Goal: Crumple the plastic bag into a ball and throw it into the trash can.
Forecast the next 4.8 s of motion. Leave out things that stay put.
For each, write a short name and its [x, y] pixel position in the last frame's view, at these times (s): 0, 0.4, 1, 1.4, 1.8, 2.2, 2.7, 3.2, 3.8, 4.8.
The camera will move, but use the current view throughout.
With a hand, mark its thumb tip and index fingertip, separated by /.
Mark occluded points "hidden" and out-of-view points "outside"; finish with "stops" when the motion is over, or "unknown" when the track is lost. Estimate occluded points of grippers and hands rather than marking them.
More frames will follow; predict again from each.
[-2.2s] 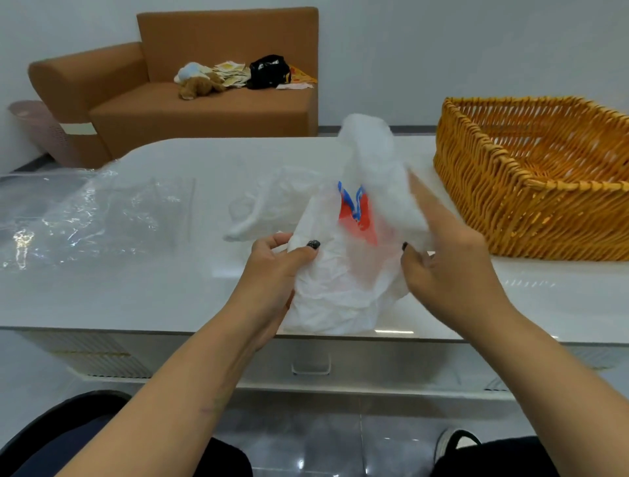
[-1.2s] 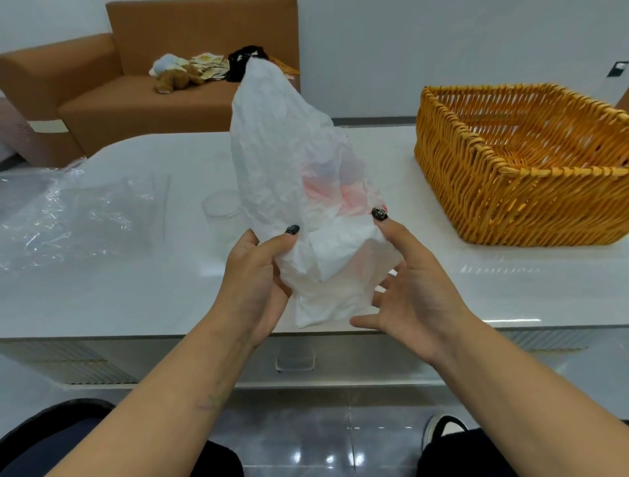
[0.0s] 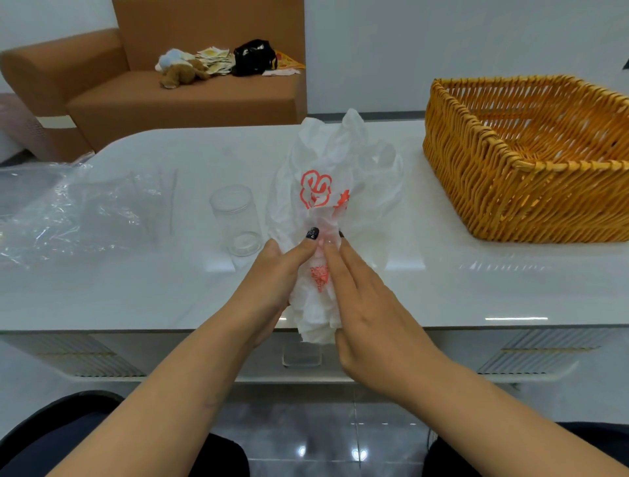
white plastic bag with red print: [324, 216] [325, 244] [358, 282] [353, 273] [354, 273] [371, 252] [370, 245] [307, 271] [272, 211] [306, 248]
left hand: [319, 230]/[328, 223] [306, 243]/[313, 226] [330, 282]/[360, 279] [348, 260]/[313, 188] [335, 259]/[363, 245] [350, 243]/[378, 229] [349, 270]/[366, 261] [320, 252]/[341, 250] [279, 204]/[297, 198] [324, 266]/[335, 247]
right hand: [336, 329]/[324, 238] [365, 266]/[353, 203] [340, 303]/[347, 216] [353, 263]/[348, 234] [374, 252]/[404, 253] [383, 238]/[384, 212] [380, 222]/[400, 172] [339, 318]/[314, 226] [310, 293]/[307, 286] [347, 225]/[367, 190]

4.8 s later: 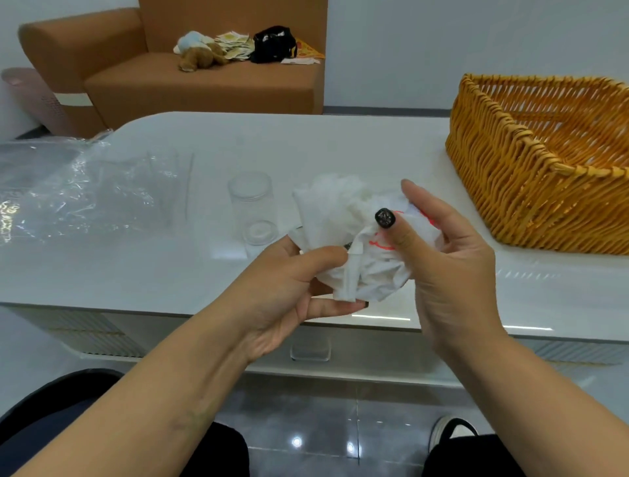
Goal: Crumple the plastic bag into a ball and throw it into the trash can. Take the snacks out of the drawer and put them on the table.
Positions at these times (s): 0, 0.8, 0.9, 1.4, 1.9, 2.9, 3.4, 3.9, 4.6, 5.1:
white plastic bag with red print: [359, 239] [358, 253] [360, 257] [425, 215] [333, 254] [69, 414] [95, 434] [35, 464] stops
clear plastic jar: [255, 208] [255, 208] [258, 199] [381, 218] hidden outside [112, 466] hidden hidden hidden
left hand: [349, 260]/[360, 242] [283, 192]/[224, 179] [292, 206]/[235, 189] [322, 190]/[322, 188] [294, 208]/[310, 199] [110, 454]/[88, 452] [137, 436]/[112, 434] [159, 355]/[170, 328] [300, 326]/[316, 312] [260, 358]/[272, 336]
right hand: [380, 218]/[400, 183] [363, 246]/[375, 231] [363, 246]/[375, 232] [404, 200]/[429, 178] [387, 174]/[325, 182] [132, 456]/[140, 411] [158, 435]/[166, 400] [211, 325]/[210, 282] [316, 343]/[307, 318] [311, 405]/[302, 346]

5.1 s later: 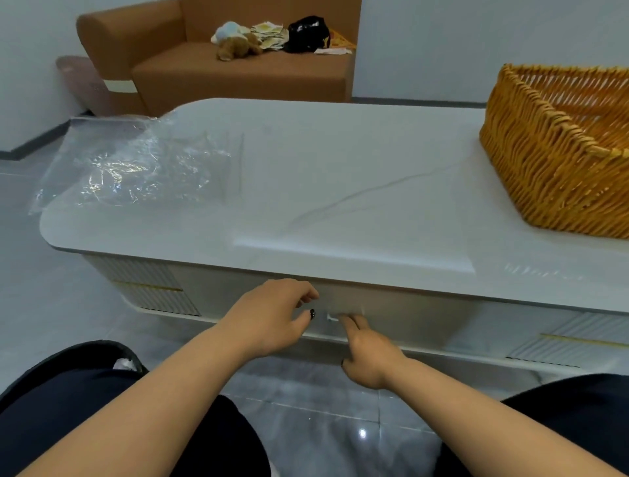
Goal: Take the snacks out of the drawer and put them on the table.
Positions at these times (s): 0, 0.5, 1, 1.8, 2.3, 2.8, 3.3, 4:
white drawer: [339, 317] [343, 349] [341, 358] [332, 400] [328, 434] stops
pair of yellow snack packets: hidden hidden [377, 314] [377, 314] [377, 314] [385, 354] [422, 240] [383, 195]
pair of yellow-orange snack packets: hidden [457, 330] [457, 330] [457, 330] [457, 330] [451, 363] [445, 358] [480, 198]
left hand: [311, 306]/[319, 291] [343, 299]/[347, 283] [350, 331]/[354, 318] [344, 344]/[339, 295] [349, 372]/[362, 311] [358, 349]/[362, 319] [404, 233]/[399, 215] [376, 185]/[358, 184]
right hand: [347, 358]/[338, 309] [346, 344]/[331, 325] [413, 352]/[399, 339] [411, 375]/[402, 358] [395, 391]/[385, 363] [407, 371]/[438, 336] [405, 365]/[430, 365] [463, 193]/[470, 194]

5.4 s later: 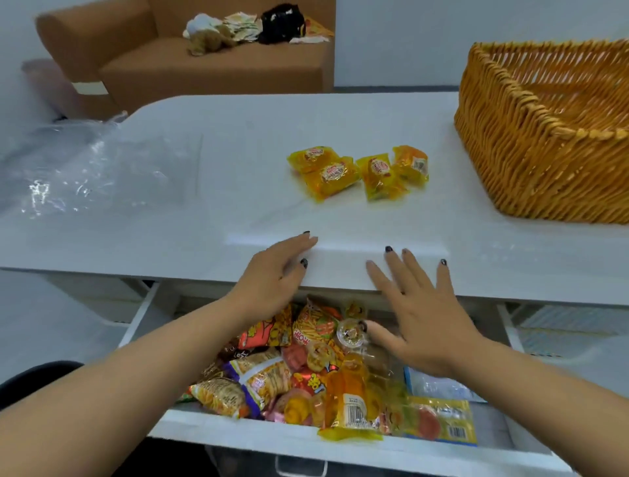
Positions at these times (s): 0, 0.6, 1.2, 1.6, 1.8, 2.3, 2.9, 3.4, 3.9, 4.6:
blue-edged cracker packet: [260, 377] [260, 377] [268, 362] [271, 338] [289, 357] [340, 344] [368, 340] [380, 349] [375, 367] [337, 185]
yellow jelly cups: hidden hidden [393, 393] [388, 393] [378, 399] [380, 393] [398, 399] [419, 397] [487, 347] [386, 201]
left hand: [300, 262]/[316, 234] [284, 374]/[284, 326] [272, 376]/[279, 321] [272, 363]/[286, 290] [291, 384]/[303, 303] [338, 367]/[336, 308] [361, 361]/[353, 321] [366, 363]/[368, 334] [363, 384]/[374, 339] [335, 208]/[318, 176]
right hand: [367, 312]/[373, 254] [394, 396]/[391, 348] [387, 421]/[367, 363] [374, 413]/[362, 358] [365, 417]/[355, 354] [384, 406]/[373, 353] [387, 407]/[381, 377] [414, 410]/[400, 396] [498, 366]/[473, 340] [379, 209]/[385, 189]

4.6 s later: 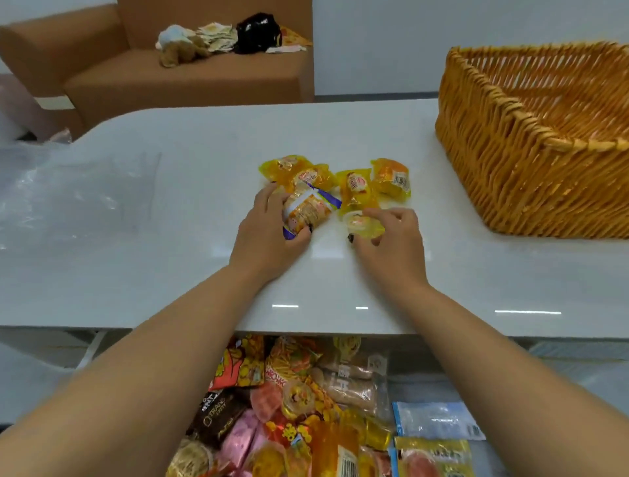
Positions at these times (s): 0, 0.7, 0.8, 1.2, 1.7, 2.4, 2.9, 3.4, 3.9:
blue-edged cracker packet: [308, 208] [296, 194] stops
yellow jelly cups: [363, 223] [342, 200] stops
orange-edged cracker packet: [191, 459] [191, 459] [191, 459] [191, 459] [214, 454] [234, 398] [277, 257] [298, 223] [286, 230]
orange snack packet with barcode: [336, 452] [336, 452] [336, 452] [336, 452] [341, 458] [328, 416] [389, 232] [372, 203] [375, 207]
left hand: [308, 232]/[288, 196] [275, 217]/[242, 187] [279, 243]/[251, 206] [223, 380]/[237, 337] outside/[196, 435] [169, 450]/[242, 383] [283, 284]/[268, 226] [319, 230]/[266, 188] [257, 331]/[241, 262]
right hand: [355, 232]/[361, 209] [333, 240]/[356, 206] [330, 261]/[350, 226] [362, 411]/[358, 352] [305, 432]/[341, 415] [333, 431]/[302, 394] [381, 257]/[393, 211] [367, 205]/[388, 171] [312, 305]/[300, 278]

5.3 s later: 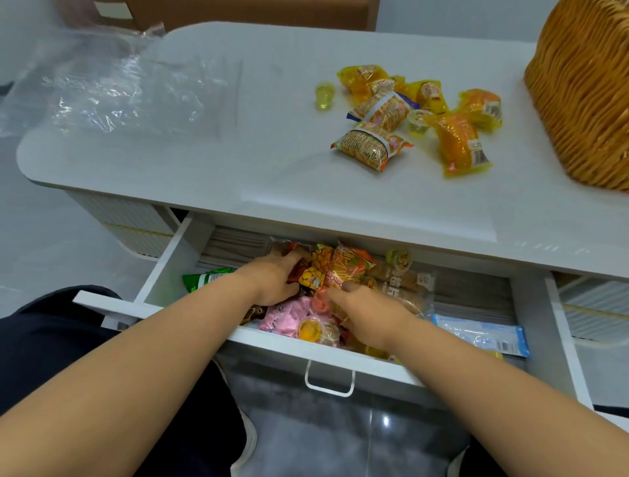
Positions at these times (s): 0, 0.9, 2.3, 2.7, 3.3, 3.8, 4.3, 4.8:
red snack bag with cartoon face: [344, 317] [352, 248] [395, 181] stops
red snack bag with cartoon face: [310, 266] [322, 283] [415, 94] [410, 95] stops
dark brown chocolate packet: hidden hidden [415, 135] [401, 136] stops
yellow-green jelly cup: hidden [415, 203] [462, 155] [460, 161] stops
green snack packet: [206, 280] [206, 280] [206, 280] [206, 280] [206, 280] [206, 280] [202, 294] [188, 294]
orange jelly cup: [311, 331] [311, 331] [311, 331] [311, 331] [311, 331] [311, 331] [338, 324] [349, 319]
left hand: [300, 286]/[310, 252] [304, 286]/[302, 289] [418, 111]/[407, 89] [332, 207]/[339, 194] [244, 297]/[235, 248] [242, 307]/[242, 262] [242, 285]/[237, 278] [221, 288]/[220, 278]
right hand: [352, 314]/[324, 295] [376, 216]/[387, 201] [451, 149]/[476, 146] [461, 173]/[491, 164] [292, 315]/[299, 287] [303, 326]/[299, 306] [328, 326]/[320, 306] [344, 320]/[328, 307]

